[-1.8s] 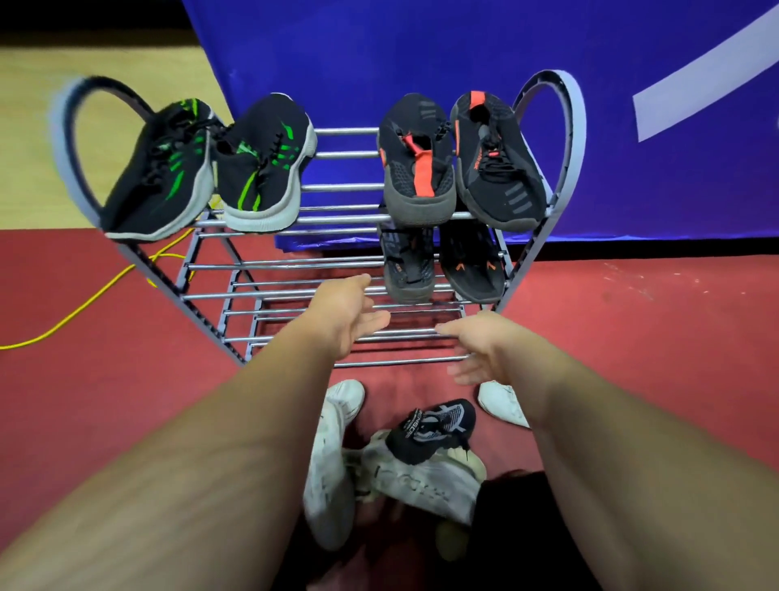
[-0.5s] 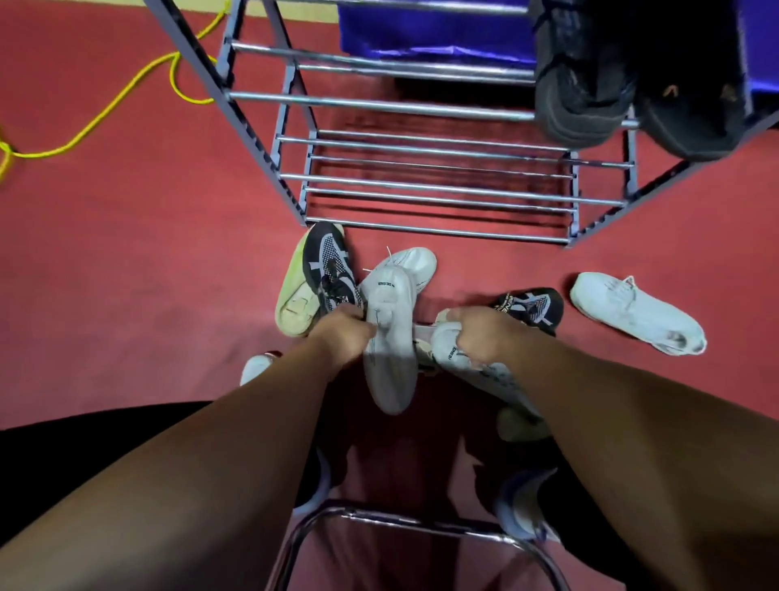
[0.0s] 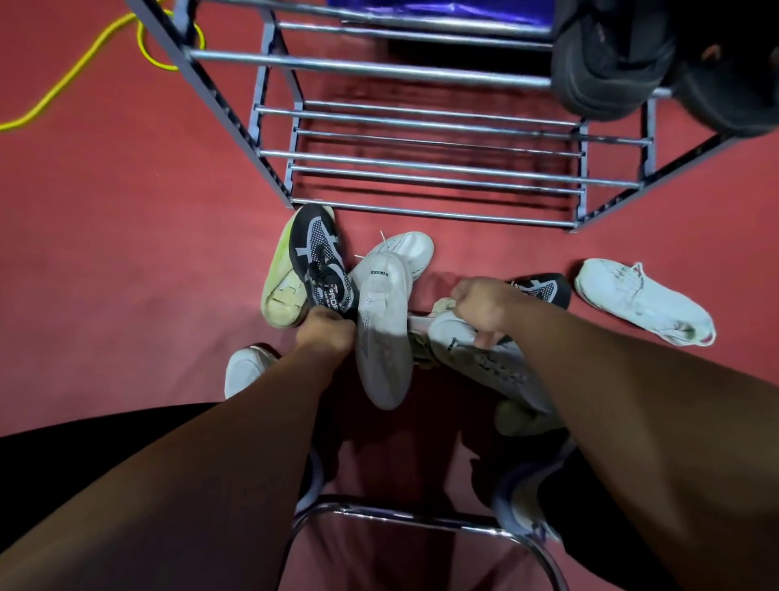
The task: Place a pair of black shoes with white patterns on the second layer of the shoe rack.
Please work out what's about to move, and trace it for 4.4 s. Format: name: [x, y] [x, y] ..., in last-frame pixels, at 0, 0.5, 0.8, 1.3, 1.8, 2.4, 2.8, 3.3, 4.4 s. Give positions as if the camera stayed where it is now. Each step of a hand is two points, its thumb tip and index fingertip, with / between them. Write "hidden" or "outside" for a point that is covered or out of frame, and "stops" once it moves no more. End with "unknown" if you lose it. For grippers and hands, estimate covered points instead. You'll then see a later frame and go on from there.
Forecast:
black shoe with white patterns: [320, 260] [316, 268] [316, 270] [317, 269] [313, 270] [314, 272] [316, 264] [300, 271] [313, 204]
black shoe with white patterns: [539, 291] [516, 306] [516, 305] [487, 267] [487, 267] [476, 272] [467, 281] [445, 305] [423, 314]
left hand: [355, 331]/[349, 328] [336, 307]/[338, 312] [337, 313]/[337, 317] [338, 311]/[337, 313] [339, 315]/[338, 314] [337, 310]/[339, 314] [327, 285]/[345, 295] [269, 288]/[273, 307] [258, 203]/[274, 218]
right hand: [471, 305]/[452, 301] [526, 298]/[530, 306] [507, 297]/[512, 308] [491, 296]/[482, 297] [520, 261]/[522, 264] [497, 280]/[548, 249] [507, 263]/[506, 272] [476, 321]/[475, 312] [418, 336]/[411, 345]

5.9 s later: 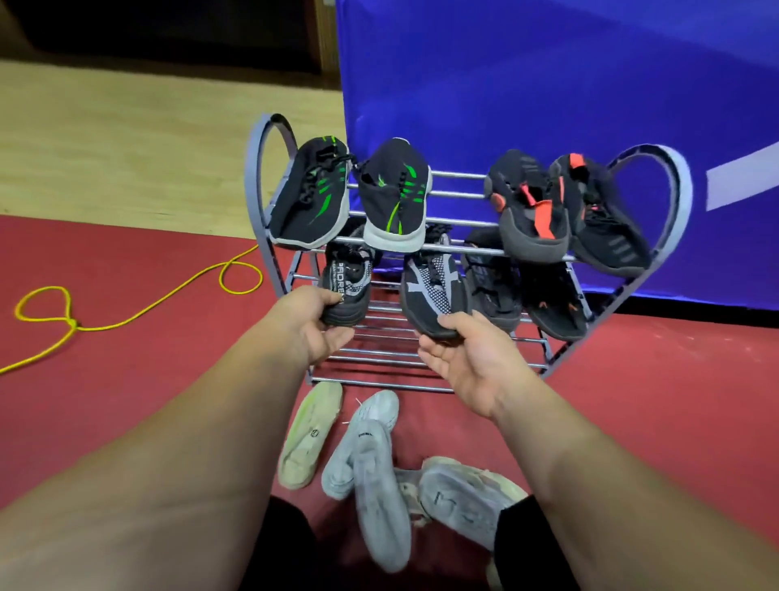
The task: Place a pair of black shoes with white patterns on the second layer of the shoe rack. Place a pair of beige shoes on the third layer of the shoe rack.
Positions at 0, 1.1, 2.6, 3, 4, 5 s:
black shoe with white patterns: [348, 278] [333, 275] [331, 308] stops
black shoe with white patterns: [433, 288] [396, 281] [391, 306] stops
left hand: [339, 302]/[344, 306] [326, 300]/[316, 294] [295, 320]/[301, 322] [367, 381]/[366, 386] [436, 450]/[431, 451] [372, 448]/[369, 450]
right hand: [435, 322]/[435, 312] [395, 314]/[384, 327] [383, 333]/[381, 340] [481, 347]/[476, 351] [575, 434]/[573, 437] [433, 469]/[435, 469]

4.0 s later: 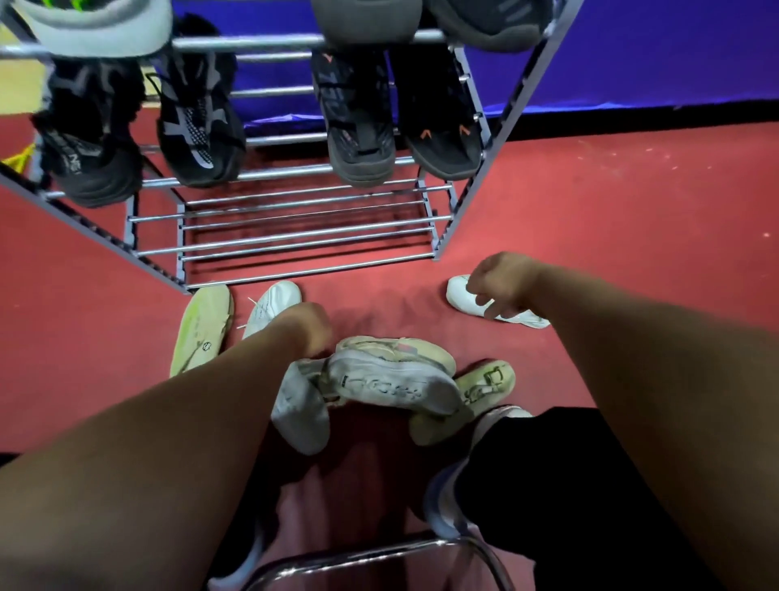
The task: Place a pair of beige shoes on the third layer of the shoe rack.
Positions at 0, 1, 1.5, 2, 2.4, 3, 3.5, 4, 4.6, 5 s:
beige shoe with lime streak: [201, 330] [201, 330] [201, 330] [201, 340] [206, 330] [219, 336] [282, 296] [426, 349] [427, 344] [401, 339]
beige shoe with lime streak: [465, 400] [465, 400] [465, 400] [465, 400] [465, 400] [465, 400] [465, 400] [465, 400] [466, 394] [504, 385]
left hand: [327, 341]/[325, 341] [264, 351]/[265, 353] [184, 392]/[191, 389] [192, 398]/[194, 378] [201, 365]/[200, 366] [226, 371]/[238, 374] [277, 345]/[293, 339] [418, 363]/[419, 365] [419, 359]/[418, 364] [401, 340]/[390, 353]
right hand: [475, 290]/[473, 293] [333, 357]/[339, 355] [265, 330]/[265, 339] [267, 349]/[265, 352] [272, 337]/[278, 343] [272, 335]/[279, 327] [434, 329]/[432, 323] [514, 373]/[513, 378] [480, 371]/[492, 367] [499, 369]/[515, 369]

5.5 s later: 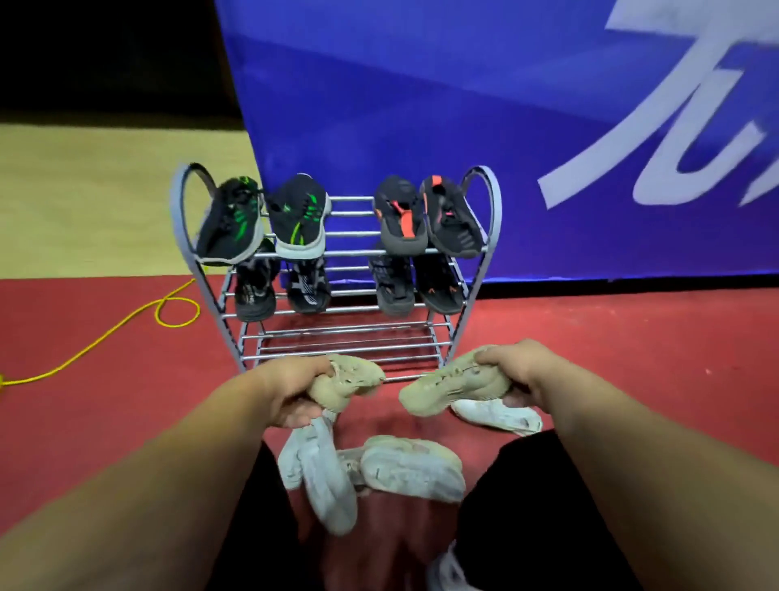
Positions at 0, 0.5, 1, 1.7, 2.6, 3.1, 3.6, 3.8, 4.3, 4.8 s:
beige shoe with lime streak: [344, 380] [288, 382] [250, 357] [256, 343] [274, 335] [273, 336] [273, 337] [272, 332] [271, 335] [263, 341]
beige shoe with lime streak: [454, 383] [395, 362] [322, 347] [322, 329] [313, 328] [308, 334] [316, 332] [331, 328] [337, 327] [316, 337]
left hand: [336, 371]/[329, 393] [282, 371]/[280, 388] [241, 350]/[246, 368] [258, 354]/[261, 363] [269, 347]/[274, 341] [271, 354]/[276, 355] [273, 358]/[279, 359] [290, 356]/[292, 369] [272, 351]/[276, 351] [267, 351]/[273, 352]
right hand: [475, 363]/[487, 371] [405, 336]/[407, 340] [340, 333]/[340, 341] [337, 329]/[334, 333] [314, 329]/[308, 327] [309, 338]/[306, 352] [317, 333]/[313, 340] [330, 326]/[327, 328] [336, 334]/[334, 333] [313, 344]/[312, 349]

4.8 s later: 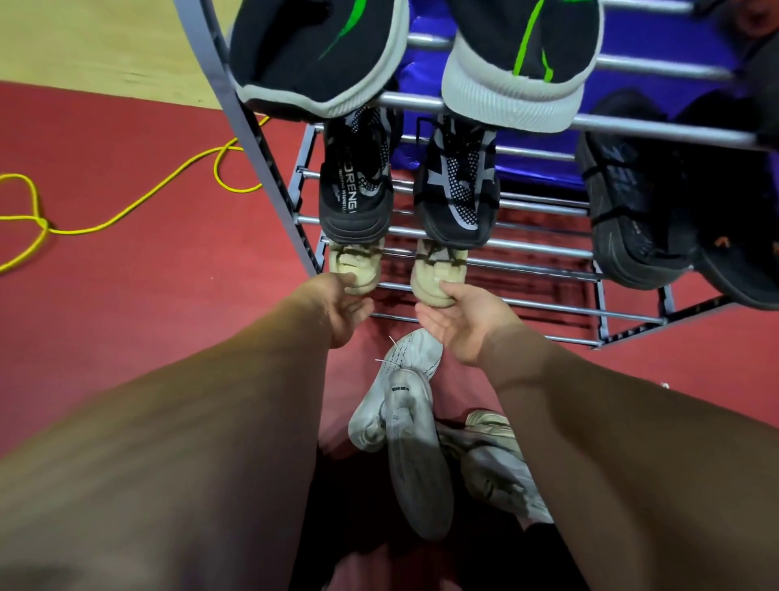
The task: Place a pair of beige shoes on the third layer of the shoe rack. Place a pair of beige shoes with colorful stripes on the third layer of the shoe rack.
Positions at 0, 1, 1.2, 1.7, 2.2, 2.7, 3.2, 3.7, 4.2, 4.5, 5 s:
beige shoe with lime streak: [355, 262] [359, 246] stops
beige shoe with lime streak: [438, 268] [446, 244] stops
beige shoe with colorful stripes: [452, 439] [452, 439] [452, 439] [452, 439] [488, 453] [474, 434] [507, 368] [491, 372] [498, 380] [504, 378] [511, 423]
beige shoe with colorful stripes: [492, 425] [492, 425] [492, 425] [492, 425] [492, 425] [492, 425] [510, 440] [527, 453] [537, 436] [529, 428] [620, 458]
left hand: [360, 280]/[368, 280] [365, 347]/[365, 353] [371, 366]/[370, 373] [457, 392]/[466, 389] [467, 431]/[463, 424] [443, 425]/[421, 426] [505, 405]/[498, 407] [475, 417]/[468, 417] [496, 440]/[486, 437] [504, 408]/[497, 414] [539, 433]/[535, 469]
right hand: [436, 286]/[429, 289] [502, 401]/[517, 411] [491, 414]/[494, 420] [562, 443]/[552, 452] [545, 459]/[544, 462] [537, 435]/[537, 442] [505, 439]/[497, 440] [596, 471]/[592, 478] [575, 437]/[578, 439] [578, 446]/[580, 439] [778, 468]/[770, 444]

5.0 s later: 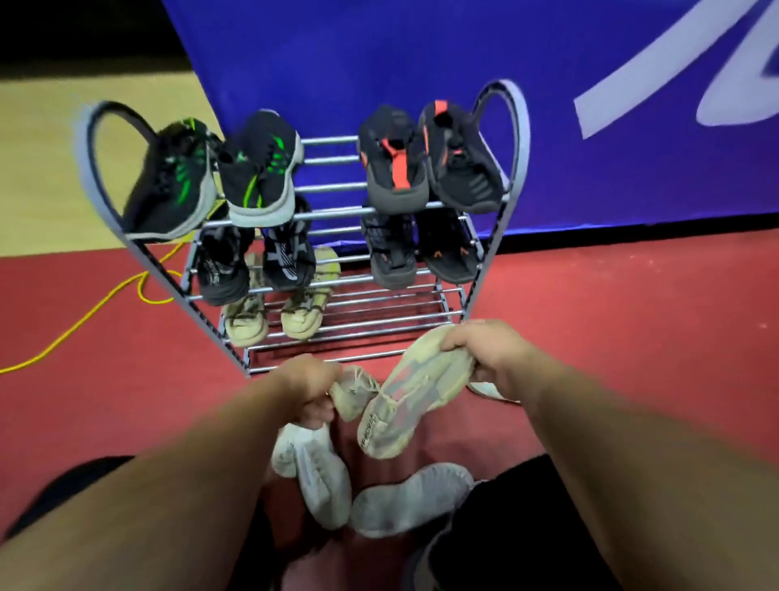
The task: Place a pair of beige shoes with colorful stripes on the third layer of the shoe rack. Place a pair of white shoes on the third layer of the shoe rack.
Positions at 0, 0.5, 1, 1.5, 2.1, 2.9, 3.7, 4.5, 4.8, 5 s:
beige shoe with colorful stripes: [353, 391] [334, 365] [352, 341] [362, 348] [396, 324] [393, 315] [388, 312] [388, 303] stops
beige shoe with colorful stripes: [416, 390] [396, 366] [399, 342] [398, 354] [454, 329] [442, 322] [434, 306] [438, 298] stops
left hand: [342, 377]/[338, 395] [335, 387]/[361, 381] [372, 356]/[385, 353] [360, 357]/[372, 362] [394, 344]/[399, 350] [404, 336]/[407, 339] [393, 330]/[389, 329] [379, 401]/[390, 402] [368, 476]/[367, 475] unknown
right hand: [443, 350]/[443, 342] [441, 278]/[443, 291] [385, 318]/[403, 315] [378, 347]/[380, 349] [460, 335]/[450, 330] [452, 329]/[439, 320] [436, 318]/[432, 324] [449, 403]/[447, 408] [449, 454]/[451, 457] [443, 452]/[447, 463]

